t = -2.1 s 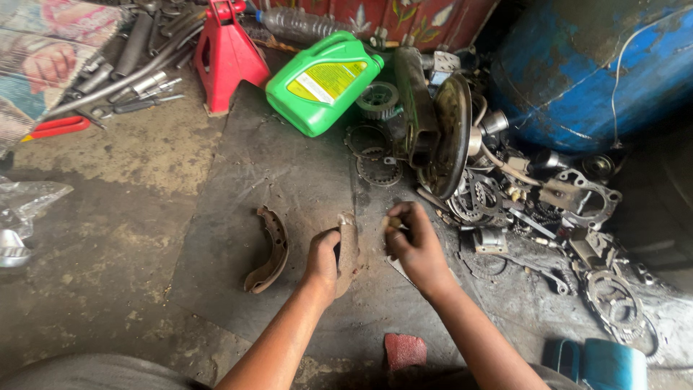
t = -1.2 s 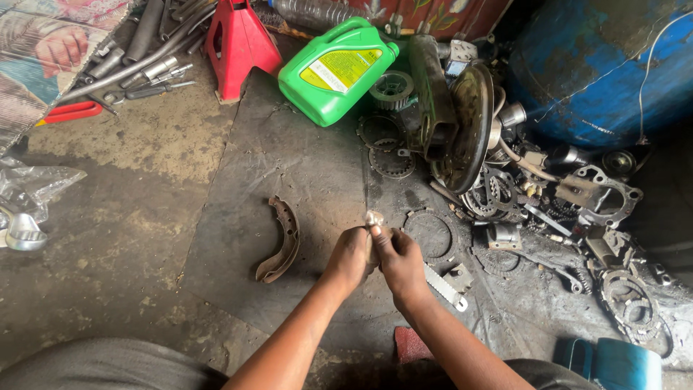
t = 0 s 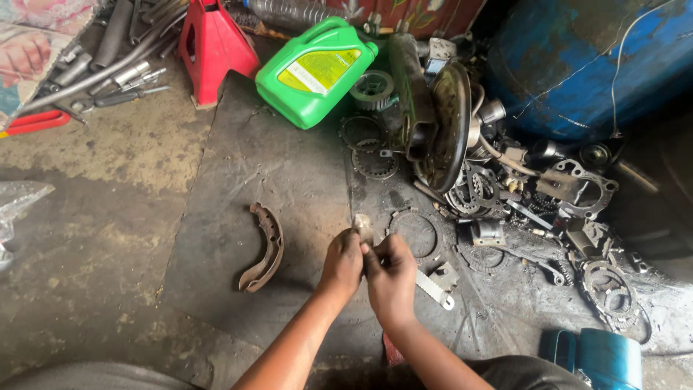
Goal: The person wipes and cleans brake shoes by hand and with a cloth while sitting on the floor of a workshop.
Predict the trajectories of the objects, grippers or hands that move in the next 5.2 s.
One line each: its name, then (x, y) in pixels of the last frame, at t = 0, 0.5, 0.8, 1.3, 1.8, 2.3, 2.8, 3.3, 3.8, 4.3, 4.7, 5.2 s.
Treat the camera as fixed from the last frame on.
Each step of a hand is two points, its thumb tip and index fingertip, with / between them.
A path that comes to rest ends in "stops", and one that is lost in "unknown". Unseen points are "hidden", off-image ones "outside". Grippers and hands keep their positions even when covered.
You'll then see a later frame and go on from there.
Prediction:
curved brake shoe with tan lining: (364, 236) (370, 228) (368, 222) (384, 232) (385, 223) (376, 215) (377, 221) (378, 226) (366, 230) (369, 227) (359, 226) (349, 228)
small folded piece of sandpaper: hidden hidden hidden (393, 220) hidden hidden hidden hidden hidden hidden (441, 215) (409, 212)
left hand: (354, 226)/(373, 241) (366, 219)/(373, 232) (355, 211)/(373, 217) (381, 228)/(385, 236) (378, 221)/(385, 224) (367, 209)/(383, 216) (365, 209)/(384, 226) (370, 222)/(384, 240) (361, 220)/(373, 225) (357, 205)/(378, 210) (345, 195)/(365, 213) (334, 193)/(357, 210)
right hand: (369, 238)/(386, 253) (378, 222)/(395, 238) (378, 225)/(390, 236) (396, 217)/(410, 231) (398, 215)/(409, 228) (391, 223)/(404, 234) (383, 235)/(396, 253) (394, 216)/(409, 233) (388, 228)/(401, 240) (384, 233)/(400, 252) (454, 198)/(443, 202) (406, 199)/(396, 198)

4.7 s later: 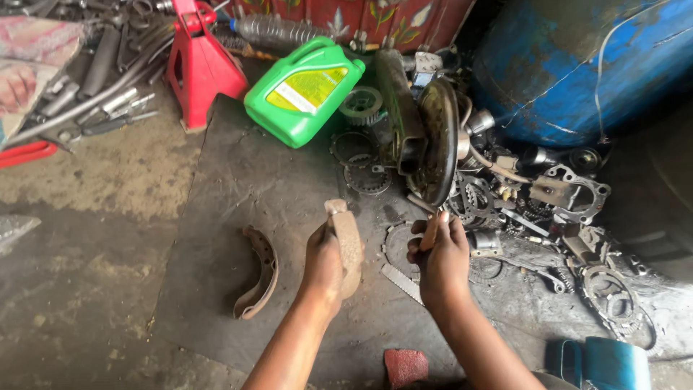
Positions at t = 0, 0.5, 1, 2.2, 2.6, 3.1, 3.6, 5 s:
curved brake shoe with tan lining: (349, 247) (338, 251) (338, 251) (328, 250) (353, 247) (373, 247) (365, 239) (374, 249)
small folded piece of sandpaper: (431, 231) (399, 230) (388, 220) (365, 236) (360, 254) (386, 236) (377, 250) (386, 238)
left hand: (333, 217)/(354, 233) (321, 216)/(346, 231) (322, 215)/(347, 231) (314, 225)/(334, 234) (338, 228)/(363, 232) (368, 237)/(386, 244) (356, 233)/(378, 248) (369, 237)/(374, 245)
right hand: (443, 213)/(432, 218) (395, 217)/(384, 217) (387, 222)/(383, 222) (371, 235)/(367, 236) (359, 251)/(378, 258) (388, 235)/(382, 241) (384, 245)/(381, 211) (393, 224)/(383, 198)

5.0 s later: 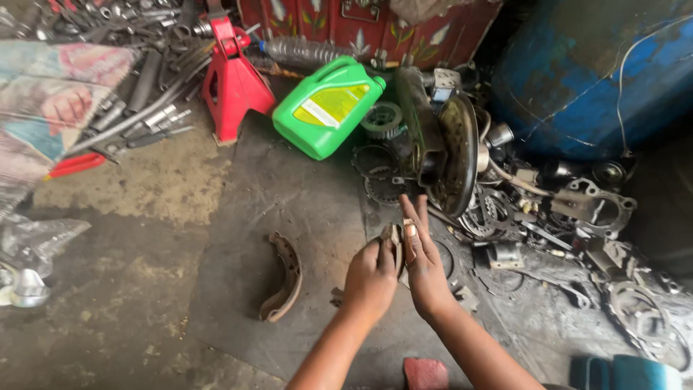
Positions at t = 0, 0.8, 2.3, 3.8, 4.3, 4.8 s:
curved brake shoe with tan lining: (394, 249) (391, 247) (377, 248) (381, 247) (379, 247) (391, 248)
small folded piece of sandpaper: (406, 238) (399, 237) hidden (387, 241) (390, 234) (394, 227)
left hand: (389, 237)/(393, 245) (382, 236)/(385, 250) (375, 230)/(380, 259) (373, 234)/(378, 254) (369, 234)/(380, 254) (381, 238)/(389, 261)
right hand: (413, 225)/(403, 200) (401, 235)/(402, 221) (397, 226)/(399, 224) (397, 236)/(390, 233) (395, 236)/(391, 235) (407, 241)/(399, 238)

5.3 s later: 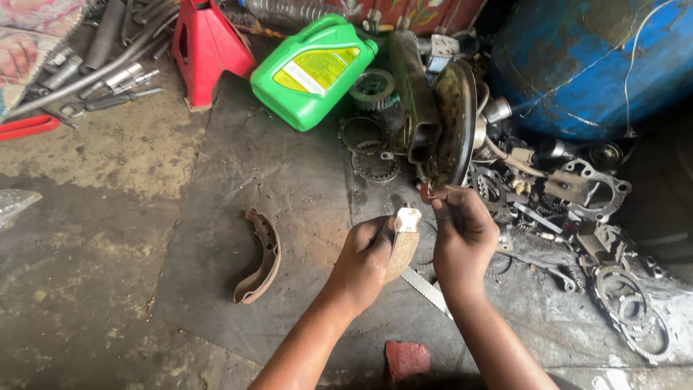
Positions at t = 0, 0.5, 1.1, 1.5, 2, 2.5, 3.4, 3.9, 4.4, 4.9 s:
curved brake shoe with tan lining: (403, 245) (397, 244) (391, 243) (384, 252) (387, 247) (389, 247) (382, 246) (376, 243) (372, 245) (370, 240)
small folded piece of sandpaper: (429, 194) (429, 208) (418, 215) (394, 216) (393, 211) (395, 208) (415, 212) (414, 217) (414, 221) (397, 217)
left hand: (397, 217)/(412, 244) (390, 213)/(410, 240) (383, 214)/(406, 233) (380, 224)/(393, 249) (378, 223)/(387, 247) (379, 226)/(392, 245) (370, 226)/(381, 242) (366, 224)/(377, 246) (361, 226)/(384, 234) (358, 217)/(382, 230)
right hand: (434, 203)/(435, 201) (440, 205)/(441, 198) (430, 213)/(431, 208) (407, 227)/(395, 222) (405, 227)/(399, 222) (415, 219)/(409, 211) (431, 232)/(414, 219) (423, 214)/(417, 205) (429, 210)/(417, 210) (397, 227)/(391, 216)

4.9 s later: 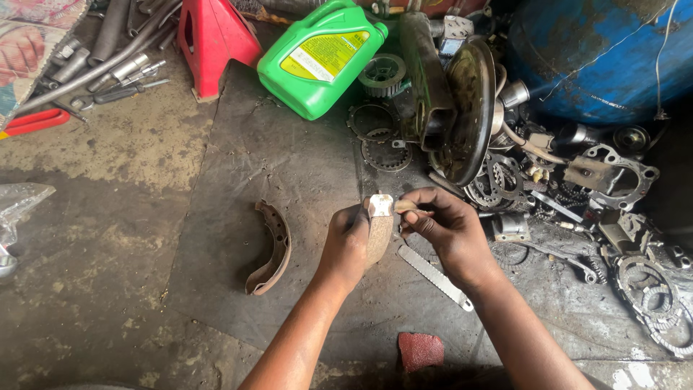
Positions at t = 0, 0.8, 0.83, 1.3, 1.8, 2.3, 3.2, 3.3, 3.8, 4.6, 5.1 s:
curved brake shoe with tan lining: (379, 231) (380, 234) (379, 234) (375, 236) (376, 237) (380, 244) (378, 264) (376, 267) (376, 268) (353, 234) (380, 249)
small folded piece of sandpaper: (407, 207) (399, 212) (399, 212) (427, 205) (436, 182) (385, 224) (398, 226) (396, 231) (383, 224) (407, 192) (378, 210)
left hand: (366, 207)/(391, 221) (367, 207)/(390, 221) (366, 208)/(389, 223) (365, 212)/(384, 230) (365, 207)/(384, 232) (380, 209)/(397, 234) (383, 233)/(397, 251) (379, 231)/(400, 239) (387, 230)/(402, 240) (343, 206)/(365, 221) (364, 216)/(388, 230)
right hand: (407, 217)/(401, 206) (406, 211)/(401, 210) (405, 213)/(400, 212) (436, 206)/(433, 205) (457, 187)/(445, 182) (390, 226)/(402, 219) (399, 227)/(400, 227) (393, 227)/(400, 230) (384, 224)/(395, 231) (416, 197)/(415, 207) (379, 218)/(394, 214)

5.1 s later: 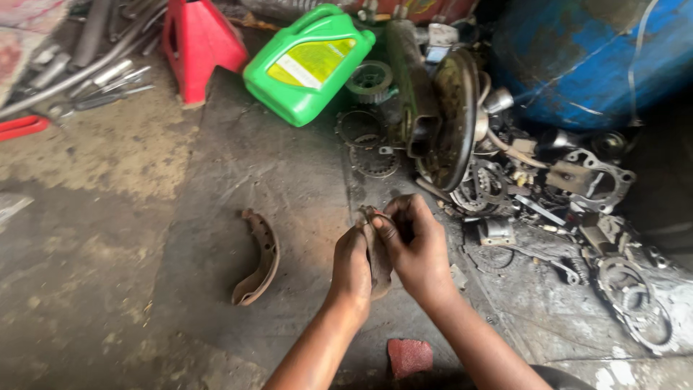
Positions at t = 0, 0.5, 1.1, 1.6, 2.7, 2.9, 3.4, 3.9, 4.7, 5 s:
curved brake shoe with tan lining: (377, 256) (374, 228) (382, 220) (387, 227) (378, 240) (366, 240) (379, 243) (381, 250) (372, 230) (368, 233)
small folded piece of sandpaper: (375, 217) hidden hidden hidden (390, 225) hidden hidden hidden hidden hidden
left hand: (361, 223)/(385, 237) (365, 205)/(384, 229) (369, 216)/(389, 220) (371, 222)/(392, 230) (370, 222)/(388, 240) (360, 233)/(376, 232) (361, 227)/(383, 238) (371, 240)/(388, 259) (360, 220)/(379, 238) (367, 216)/(377, 238)
right hand: (376, 225)/(391, 221) (384, 233)/(399, 251) (392, 246)/(399, 258) (399, 238)/(414, 256) (394, 242)/(406, 261) (386, 242)/(396, 257) (387, 249)/(397, 264) (390, 231)/(398, 246) (386, 229)/(399, 245) (385, 239)/(395, 255)

